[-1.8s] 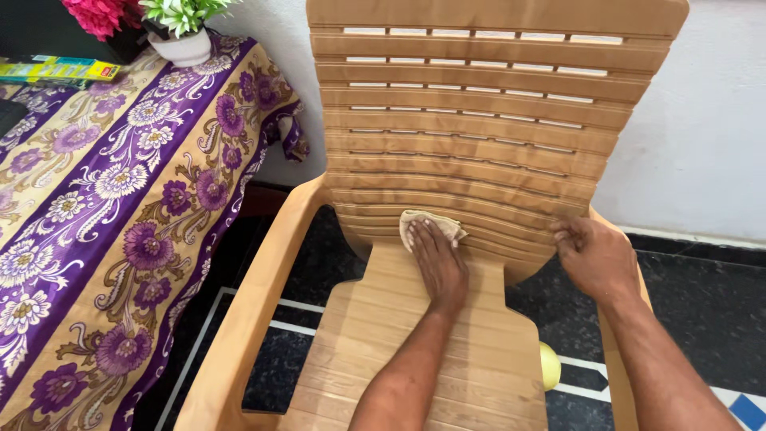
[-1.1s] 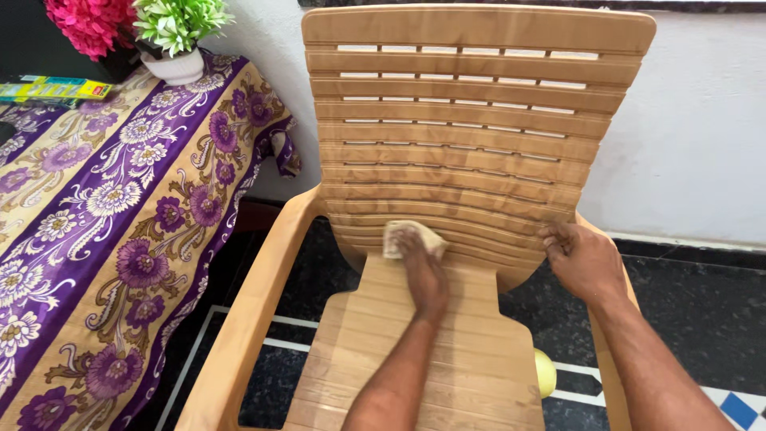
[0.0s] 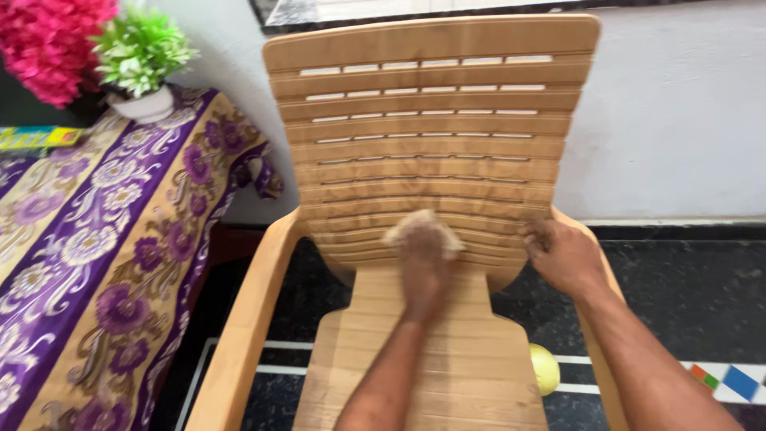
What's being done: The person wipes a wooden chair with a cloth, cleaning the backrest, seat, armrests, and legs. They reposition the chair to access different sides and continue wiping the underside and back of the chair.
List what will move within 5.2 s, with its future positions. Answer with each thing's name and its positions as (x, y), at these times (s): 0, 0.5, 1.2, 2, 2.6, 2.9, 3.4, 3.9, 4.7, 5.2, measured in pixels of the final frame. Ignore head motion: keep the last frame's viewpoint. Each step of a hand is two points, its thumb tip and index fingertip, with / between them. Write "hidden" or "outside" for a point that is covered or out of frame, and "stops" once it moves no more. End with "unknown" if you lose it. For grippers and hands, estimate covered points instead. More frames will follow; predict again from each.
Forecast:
tan slatted armchair: (421, 261) (421, 261) (421, 261) (421, 261) (421, 261) (415, 264) (420, 262) (421, 259) (435, 255) (456, 263)
beige cleaning cloth: (423, 232) (480, 238) (407, 269) (490, 320) (493, 322) (479, 321) (476, 322) (449, 355) (410, 386) (365, 372)
left hand: (444, 250)/(435, 222) (503, 266)/(502, 231) (416, 289)/(418, 267) (494, 343)/(496, 324) (497, 346)/(494, 325) (487, 347)/(485, 325) (484, 346)/(480, 327) (457, 378)/(447, 357) (415, 402)/(405, 384) (360, 384)/(358, 373)
right hand: (528, 242)/(525, 232) (533, 241)/(529, 233) (536, 240)/(534, 229) (537, 241)/(529, 231) (550, 280)/(543, 270) (533, 285)/(535, 280) (535, 283)/(538, 278) (541, 265)/(545, 260) (557, 304)/(548, 297) (561, 319)/(551, 316)

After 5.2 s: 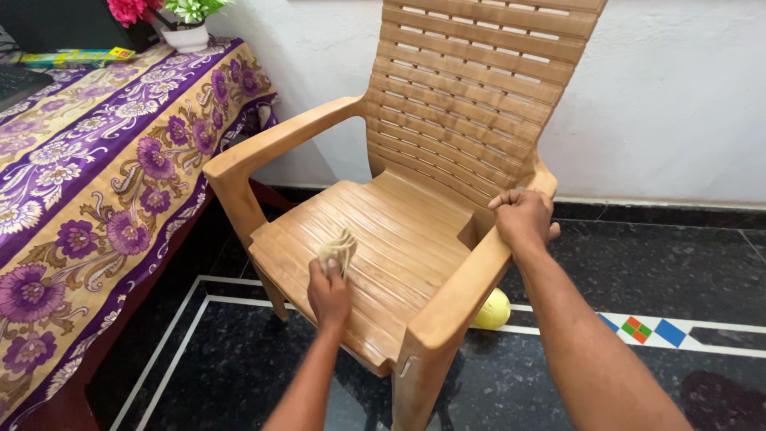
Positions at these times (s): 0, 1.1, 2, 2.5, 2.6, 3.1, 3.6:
tan slatted armchair: (425, 195) (428, 173) (437, 179) stops
beige cleaning cloth: (337, 253) (238, 215) (321, 236) (337, 235) (320, 236) (428, 228) (399, 233)
left hand: (333, 258)/(331, 258) (237, 230)/(226, 223) (369, 240)/(324, 218) (321, 231)/(304, 212) (296, 228)/(283, 213) (413, 220)/(398, 208) (372, 220)/(366, 222)
right hand: (500, 208)/(492, 205) (371, 213)/(386, 210) (424, 209)/(434, 206) (425, 209)/(434, 205) (427, 207)/(435, 204) (439, 206)/(442, 204) (476, 248)/(481, 230)

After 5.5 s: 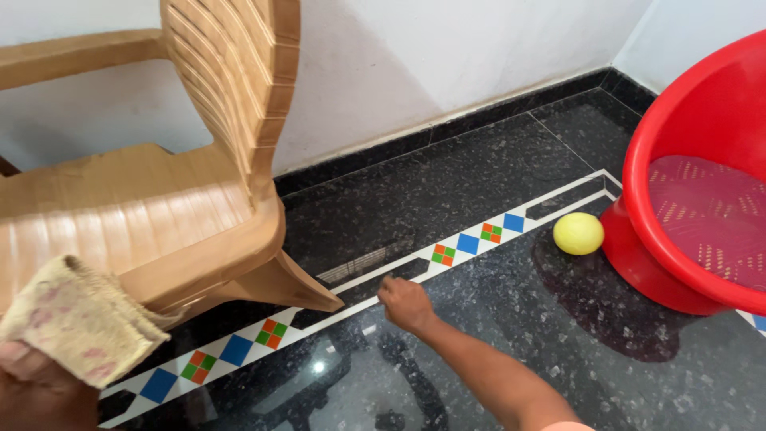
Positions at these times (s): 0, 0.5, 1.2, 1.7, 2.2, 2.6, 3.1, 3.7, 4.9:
beige cleaning cloth: (81, 321) outside (228, 254) (238, 250) (213, 250) (221, 245) (245, 241) (115, 291) outside
left hand: (58, 349)/(46, 342) outside outside outside outside outside outside outside outside
right hand: (385, 304)/(384, 303) outside (231, 273)/(223, 241) (230, 269)/(231, 227) (170, 293)/(144, 271) (200, 291)/(195, 259) (220, 285)/(202, 260) (90, 334)/(51, 294) (89, 253)/(102, 247)

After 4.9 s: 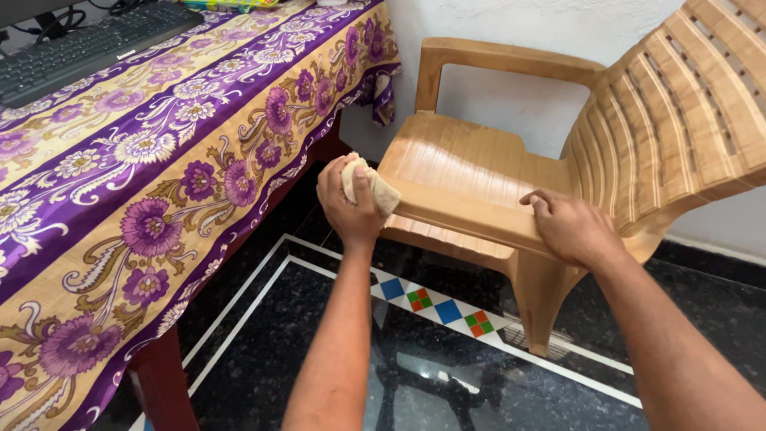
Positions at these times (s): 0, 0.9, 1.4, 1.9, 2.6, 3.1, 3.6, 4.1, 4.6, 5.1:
beige cleaning cloth: (370, 187) (377, 238) (377, 325) (402, 272) (399, 229) (458, 253) (483, 261) (518, 307) (520, 287) (508, 312)
left hand: (362, 171)/(353, 157) (393, 240)/(356, 231) (384, 317)/(371, 319) (402, 277)/(388, 272) (409, 228)/(395, 213) (478, 266)/(468, 252) (497, 279)/(480, 253) (509, 321)/(519, 307) (495, 279)/(497, 262) (488, 279)/(491, 260)
right hand: (537, 200)/(527, 200) (558, 212)/(554, 218) (542, 210)/(542, 221) (536, 205)/(546, 207) (536, 213)/(541, 218) (539, 208)/(547, 220) (540, 205)/(545, 217) (587, 314)/(598, 312) (530, 300)/(544, 275) (508, 318)/(527, 300)

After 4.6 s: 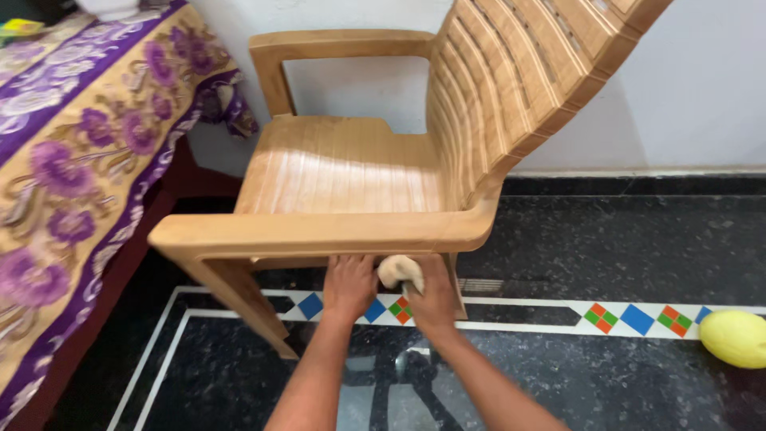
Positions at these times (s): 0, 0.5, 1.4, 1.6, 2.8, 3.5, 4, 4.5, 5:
tan slatted armchair: (432, 169) (432, 169) (432, 169) (432, 169) (432, 169) (432, 169) (432, 169) (415, 159) (412, 195)
beige cleaning cloth: (401, 272) (411, 291) (419, 281) (435, 266) (438, 271) (452, 309) (438, 264) (504, 193) (480, 252)
left hand: (377, 271)/(373, 251) (372, 271)/(368, 251) (373, 275)/(360, 243) (373, 276)/(361, 245) (370, 280)/(351, 253) (373, 283)/(353, 256) (378, 288)/(363, 241) (316, 257)/(268, 267) (246, 270)/(182, 273)
right hand: (415, 281)/(419, 251) (413, 296)/(424, 272) (423, 275)/(426, 266) (433, 258)/(441, 244) (450, 265)/(449, 246) (463, 296)/(460, 291) (462, 246)/(459, 236) (501, 123)/(507, 127) (449, 193)/(463, 189)

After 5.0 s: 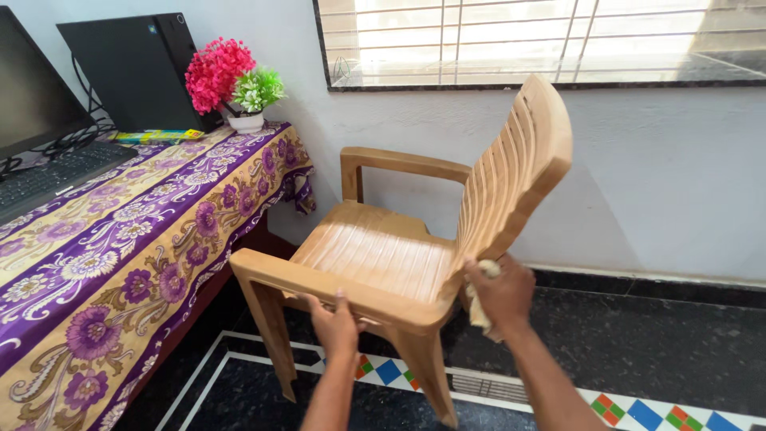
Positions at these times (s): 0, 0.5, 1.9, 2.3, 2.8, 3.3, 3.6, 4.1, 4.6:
tan slatted armchair: (445, 263) (413, 278) (353, 277) stops
beige cleaning cloth: (482, 297) (371, 347) (478, 150) (236, 163) (356, 166) (403, 160) (323, 181) (449, 168) (261, 192)
left hand: (340, 293)/(300, 292) (280, 271)/(262, 262) (190, 180)/(211, 194) (168, 166)/(204, 178) (157, 175)/(187, 193) (173, 186)/(201, 199) (187, 187)/(193, 173) (201, 191)/(207, 183) (208, 182)/(215, 176)
right hand: (465, 259)/(475, 259) (351, 328)/(365, 327) (472, 160)/(499, 150) (223, 217)/(226, 154) (355, 175)/(365, 149) (394, 169)/(416, 158) (316, 197)/(335, 182) (446, 188)/(459, 179) (260, 218)/(244, 186)

